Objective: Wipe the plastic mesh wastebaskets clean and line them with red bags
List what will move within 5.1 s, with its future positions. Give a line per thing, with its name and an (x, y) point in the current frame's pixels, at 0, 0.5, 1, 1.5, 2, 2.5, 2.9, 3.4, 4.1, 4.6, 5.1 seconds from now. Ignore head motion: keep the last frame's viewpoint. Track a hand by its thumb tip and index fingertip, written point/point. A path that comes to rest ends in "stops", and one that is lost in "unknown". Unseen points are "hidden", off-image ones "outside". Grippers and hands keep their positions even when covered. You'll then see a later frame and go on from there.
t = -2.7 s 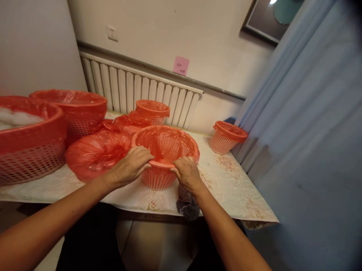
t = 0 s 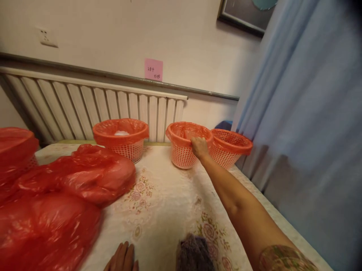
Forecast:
pink mesh wastebasket: (123, 139) (123, 139) (123, 139) (123, 139) (123, 139) (123, 139) (123, 139) (123, 139) (123, 142) (141, 141) (164, 176)
red plastic bag with white tissue: (121, 131) (121, 131) (121, 131) (121, 131) (121, 131) (121, 131) (121, 131) (121, 131) (121, 135) (140, 134) (167, 159)

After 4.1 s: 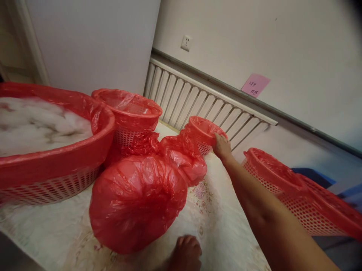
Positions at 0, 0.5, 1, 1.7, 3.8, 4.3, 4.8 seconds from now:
pink mesh wastebasket: (205, 136) (224, 145) (271, 200) (258, 240) hidden hidden (269, 240)
red plastic bag with white tissue: (206, 130) (228, 138) (287, 186) (273, 227) hidden hidden (280, 236)
small filled red plastic bag: (184, 158) (184, 158) (184, 158) (184, 158) (183, 159) (168, 149) (173, 149)
left hand: (196, 266)/(200, 260) (195, 263)/(200, 259) (191, 256)/(199, 255) outside/(185, 267) (203, 184)/(207, 174) (185, 162)/(186, 157) (194, 165)/(199, 156)
right hand: (215, 143)/(215, 134) (225, 150)/(224, 150) (302, 219)/(307, 228) outside unknown

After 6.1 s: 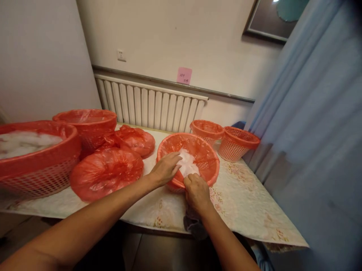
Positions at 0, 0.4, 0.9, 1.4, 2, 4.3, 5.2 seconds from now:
pink mesh wastebasket: (187, 166) (180, 171) (172, 181) (173, 180) (172, 181) (171, 187) (171, 187)
red plastic bag with white tissue: (188, 159) (183, 161) (174, 174) (175, 172) (174, 172) (175, 166) (172, 173)
left hand: (179, 164)/(184, 159) (153, 161)/(156, 163) (144, 179)/(144, 175) (146, 190)/(145, 186) (146, 186)/(141, 186) (143, 147)/(141, 143) (148, 179)/(157, 160)
right hand: (188, 183)/(186, 185) (184, 180)/(184, 184) (195, 191)/(199, 175) (206, 187)/(205, 186) (210, 183)/(211, 183) (202, 145)/(202, 142) (202, 188)/(197, 163)

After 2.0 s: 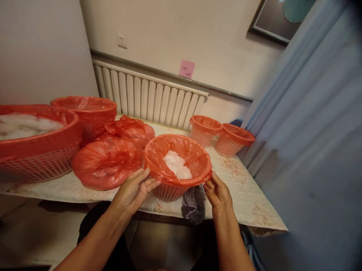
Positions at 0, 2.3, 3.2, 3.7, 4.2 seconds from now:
left hand: (151, 171)/(147, 171) (147, 137)/(145, 133) (155, 164)/(163, 148) unknown
right hand: (210, 172)/(210, 172) (203, 138)/(202, 136) (203, 176)/(199, 154) (206, 160)/(202, 161) (212, 151)/(211, 149)

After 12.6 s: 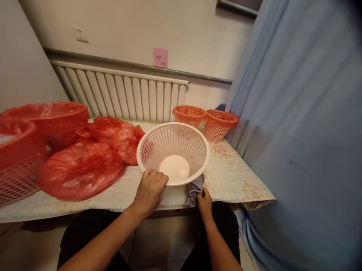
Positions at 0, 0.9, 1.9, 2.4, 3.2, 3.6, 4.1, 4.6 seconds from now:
pink mesh wastebasket: (173, 154) (172, 157) (169, 159) (169, 162) (165, 161) (165, 160) (164, 155) (165, 155)
gray cleaning cloth: (195, 190) (204, 182) (196, 174) (195, 169) (187, 171) (190, 167) (171, 174) (173, 174)
left hand: (165, 180)/(164, 185) (169, 177)/(168, 181) (170, 177)/(168, 182) (157, 172)/(157, 178) (153, 171)/(150, 177) (151, 170)/(151, 174) (155, 174)/(156, 182) (156, 174)/(157, 181)
right hand: (199, 193)/(198, 188) (199, 189)/(201, 179) (188, 182)/(189, 173) (193, 170)/(191, 162) (185, 172)/(186, 162) (190, 167)/(188, 157) (164, 179)/(163, 167) (166, 181)/(171, 168)

